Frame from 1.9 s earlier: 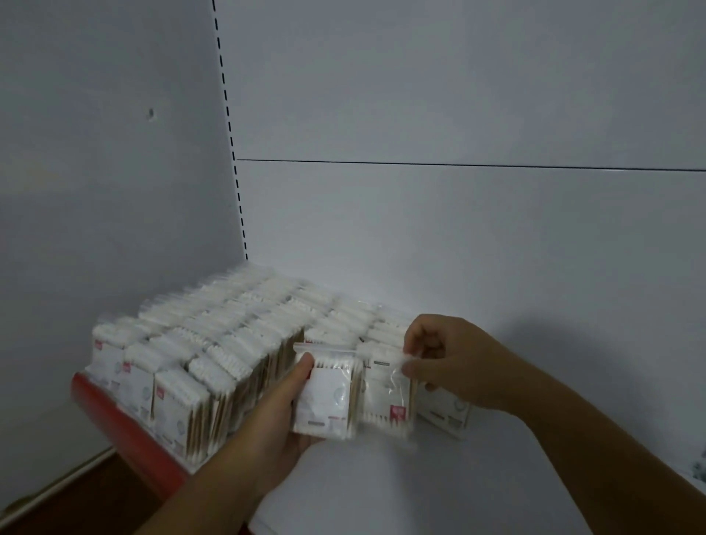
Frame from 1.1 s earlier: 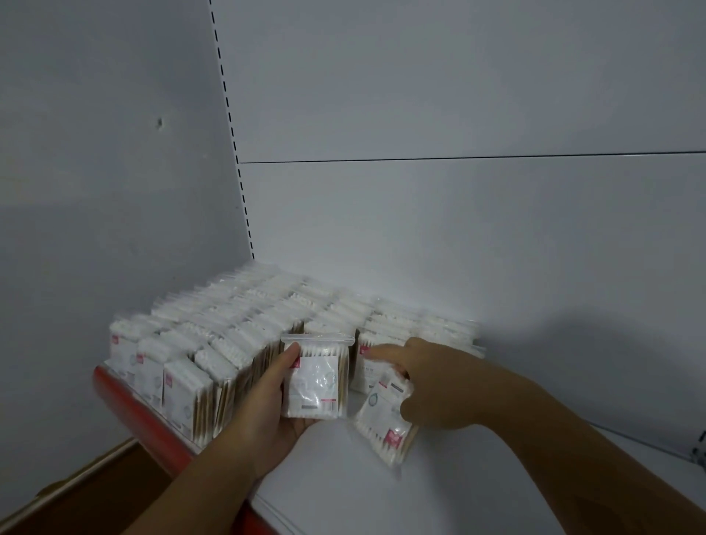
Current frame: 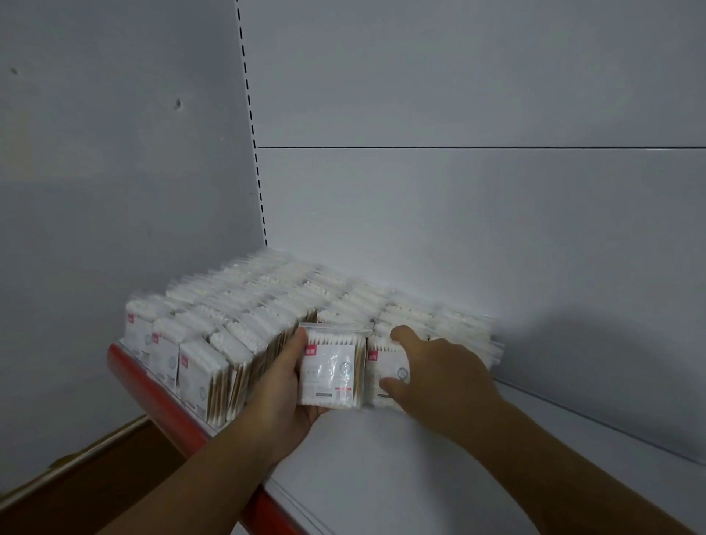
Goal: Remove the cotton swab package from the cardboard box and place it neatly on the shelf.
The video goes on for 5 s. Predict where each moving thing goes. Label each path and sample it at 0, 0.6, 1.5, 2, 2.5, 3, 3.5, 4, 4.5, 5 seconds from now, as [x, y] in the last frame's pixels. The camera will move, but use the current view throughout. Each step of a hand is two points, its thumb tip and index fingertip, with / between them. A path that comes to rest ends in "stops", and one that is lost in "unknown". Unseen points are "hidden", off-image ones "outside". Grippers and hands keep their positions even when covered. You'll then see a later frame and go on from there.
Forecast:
cotton swab packet with red logo: [332, 368] [344, 373] [436, 386] [439, 384] [442, 393] stops
left hand: [304, 330]/[342, 334] [332, 367]/[357, 348] [390, 396]/[418, 293] [392, 395]/[422, 302] [494, 365]/[487, 284] unknown
right hand: [376, 368]/[388, 331] [398, 307]/[404, 277] [416, 403]/[429, 306] [418, 396]/[433, 303] outside unknown

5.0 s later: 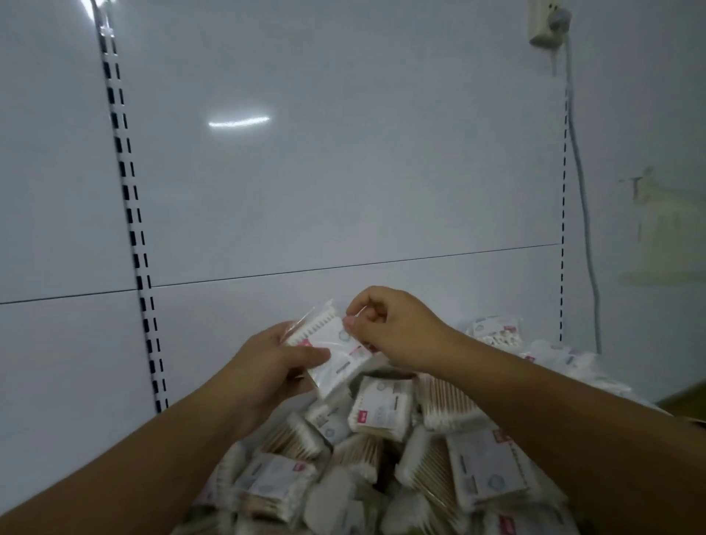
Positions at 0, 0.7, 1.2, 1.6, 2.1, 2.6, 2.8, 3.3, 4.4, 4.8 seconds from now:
cotton swab packet with red logo: [329, 347] [296, 364] [239, 364] [100, 398] hidden hidden hidden hidden hidden hidden
cotton swab packet with red logo: [441, 402] [356, 340] [281, 371] [145, 411] hidden hidden hidden hidden hidden hidden
cotton swab packet with red logo: [383, 406] [383, 406] [379, 412] [262, 364] hidden hidden hidden hidden hidden hidden
left hand: [325, 362]/[328, 338] [291, 347]/[294, 341] [269, 367]/[266, 347] [137, 401]/[126, 374] unknown
right hand: [341, 318]/[345, 315] [366, 321]/[356, 319] [371, 413]/[385, 381] [279, 352]/[267, 303] unknown

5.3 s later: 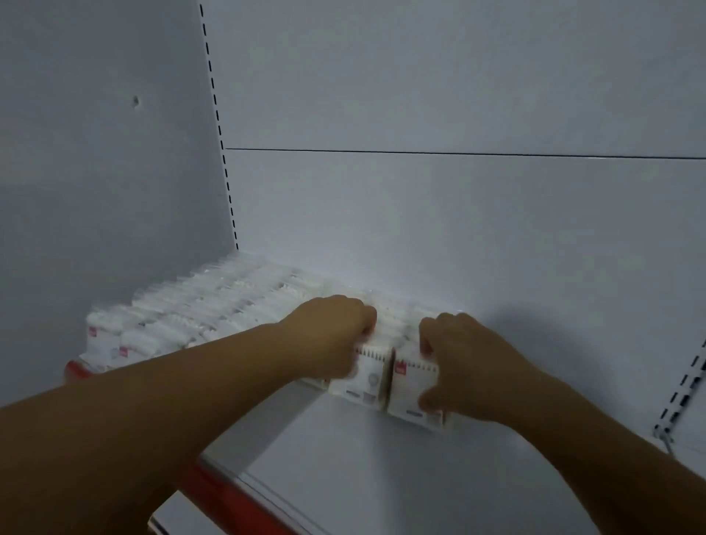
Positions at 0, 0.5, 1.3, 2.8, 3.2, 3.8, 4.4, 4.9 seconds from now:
cotton swab packet with red logo: [362, 374] [381, 385] hidden hidden hidden hidden hidden hidden
left hand: [346, 353]/[365, 331] [366, 380]/[395, 310] outside unknown
right hand: [413, 394]/[419, 345] [390, 397]/[413, 316] outside unknown

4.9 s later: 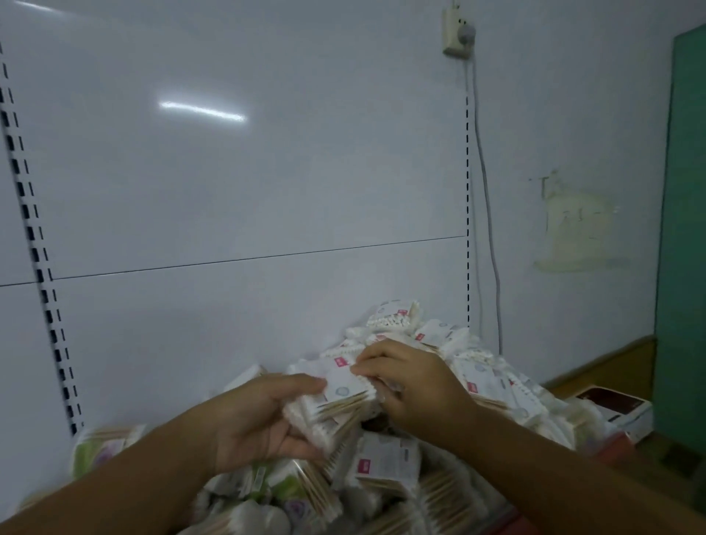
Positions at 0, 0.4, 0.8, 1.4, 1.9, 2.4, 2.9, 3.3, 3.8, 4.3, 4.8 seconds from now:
cotton swab packet with red logo: [320, 425] [286, 383] [250, 387] hidden hidden hidden hidden hidden hidden hidden hidden
cotton swab packet with red logo: [336, 386] [299, 350] [259, 353] outside hidden hidden hidden hidden hidden hidden hidden
cotton swab packet with red logo: [397, 350] [395, 351] [379, 361] outside hidden hidden hidden hidden hidden hidden hidden
left hand: [328, 389]/[346, 395] [304, 368]/[313, 361] [271, 365]/[274, 363] outside unknown
right hand: [371, 378]/[354, 368] [388, 364]/[412, 349] [380, 369]/[392, 359] unknown

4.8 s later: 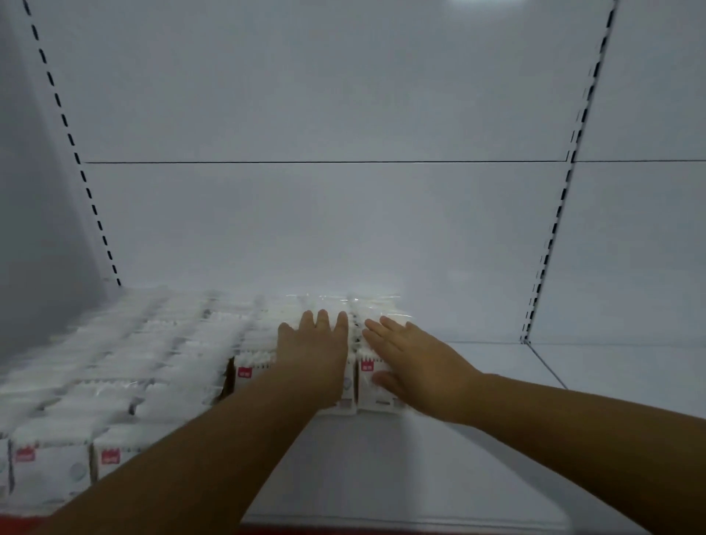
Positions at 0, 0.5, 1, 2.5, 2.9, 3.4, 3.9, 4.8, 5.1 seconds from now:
left hand: [338, 383]/[341, 304] [403, 313]/[409, 266] outside outside outside outside outside outside outside
right hand: [371, 371]/[361, 322] [521, 345]/[504, 295] outside outside outside outside outside outside outside

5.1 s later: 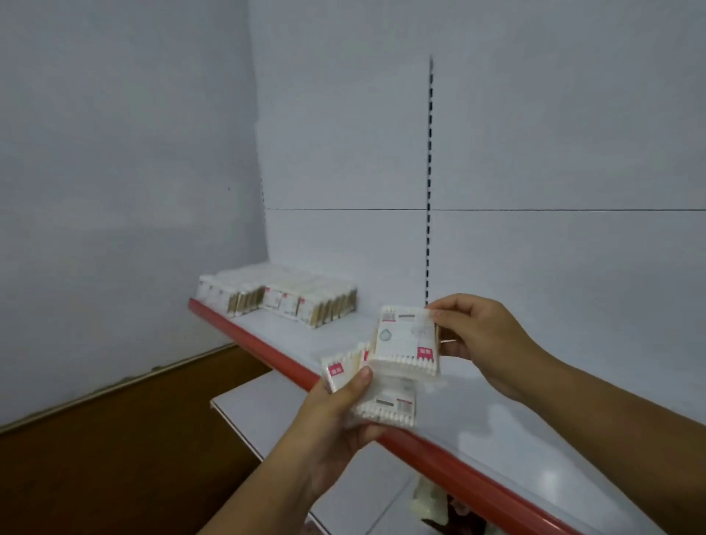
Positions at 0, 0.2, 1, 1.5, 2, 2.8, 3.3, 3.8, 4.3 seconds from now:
cotton swab packet with red logo: [342, 373] [276, 339] [199, 256] [223, 252] [240, 259] [283, 273] [300, 312] [297, 313] hidden
cotton swab packet with red logo: [386, 397] [311, 344] [214, 255] [223, 251] [249, 253] [265, 296] [288, 308] [287, 308] hidden
cotton swab packet with red logo: [406, 341] [324, 304] [257, 279] [241, 285] [241, 285] [241, 285] [241, 285] [241, 285] hidden
left hand: [378, 380]/[381, 363] [303, 330]/[308, 328] [212, 254]/[221, 249] [228, 253]/[241, 252] [238, 249]/[253, 253] [277, 285]/[285, 267] [291, 314]/[303, 285] [289, 315]/[301, 288] [452, 335]/[483, 308]
right hand: [430, 313]/[422, 317] [352, 306]/[350, 299] [273, 287]/[277, 264] [264, 252]/[262, 256] [264, 264]/[272, 250] [279, 272]/[282, 264] [293, 310]/[312, 293] [296, 309]/[316, 289] [460, 413]/[484, 359]

